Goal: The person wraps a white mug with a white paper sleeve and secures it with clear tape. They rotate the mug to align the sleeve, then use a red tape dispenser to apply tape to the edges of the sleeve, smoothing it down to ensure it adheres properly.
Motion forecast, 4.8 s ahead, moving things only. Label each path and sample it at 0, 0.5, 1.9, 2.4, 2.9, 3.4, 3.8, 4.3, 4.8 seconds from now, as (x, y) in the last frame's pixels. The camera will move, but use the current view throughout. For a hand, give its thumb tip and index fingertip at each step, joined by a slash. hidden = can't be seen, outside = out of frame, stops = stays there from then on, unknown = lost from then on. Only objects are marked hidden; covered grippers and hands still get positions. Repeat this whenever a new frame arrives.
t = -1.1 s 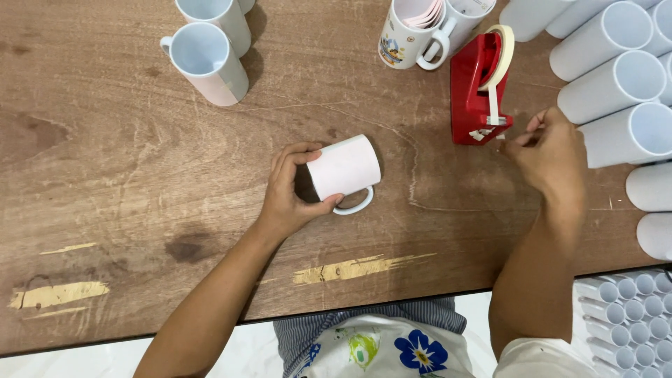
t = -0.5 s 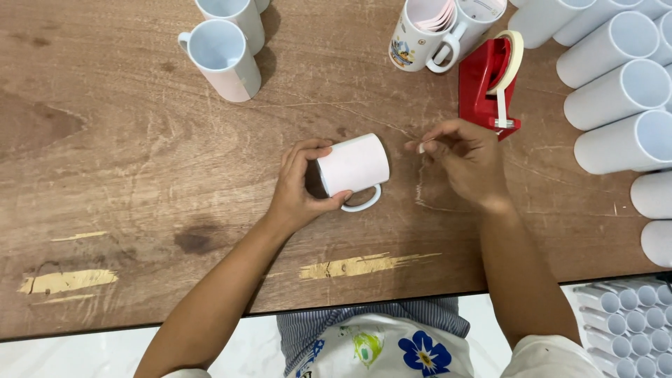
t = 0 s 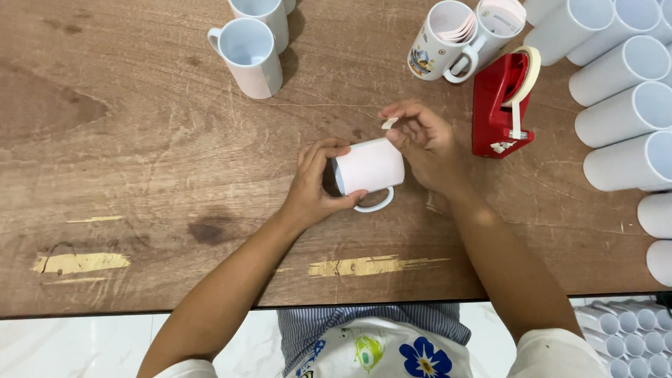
small piece of tape: (390, 123) (391, 122) (366, 132) (364, 136) (365, 137) (362, 140) (363, 145) hidden hidden
right hand: (388, 130)/(391, 117) (381, 155)/(395, 119) (361, 134)/(365, 135) (360, 139)/(364, 140) (364, 143)/(365, 141) (364, 149)/(363, 121) (363, 144)/(365, 116) (359, 140)/(354, 122) (372, 144)/(368, 129)

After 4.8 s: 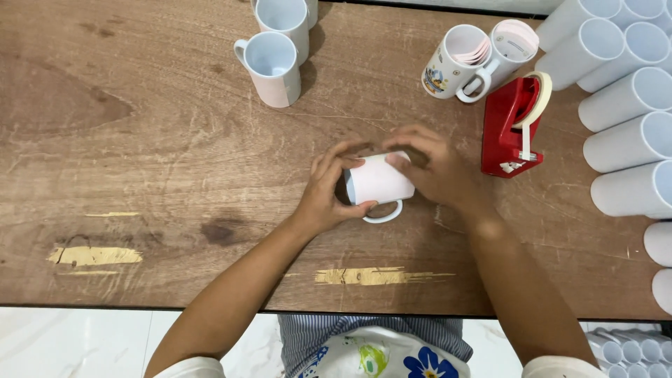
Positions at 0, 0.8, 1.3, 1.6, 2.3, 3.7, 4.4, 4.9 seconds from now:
small piece of tape: hidden hidden hidden hidden hidden (527, 154) (508, 161) (494, 167)
right hand: (386, 157)/(383, 143) (378, 202)/(382, 166) (377, 202)/(380, 168) (382, 203)/(384, 160) (538, 145)/(537, 152) (524, 161)/(559, 160) (549, 175)/(558, 168) (486, 164)/(494, 153)

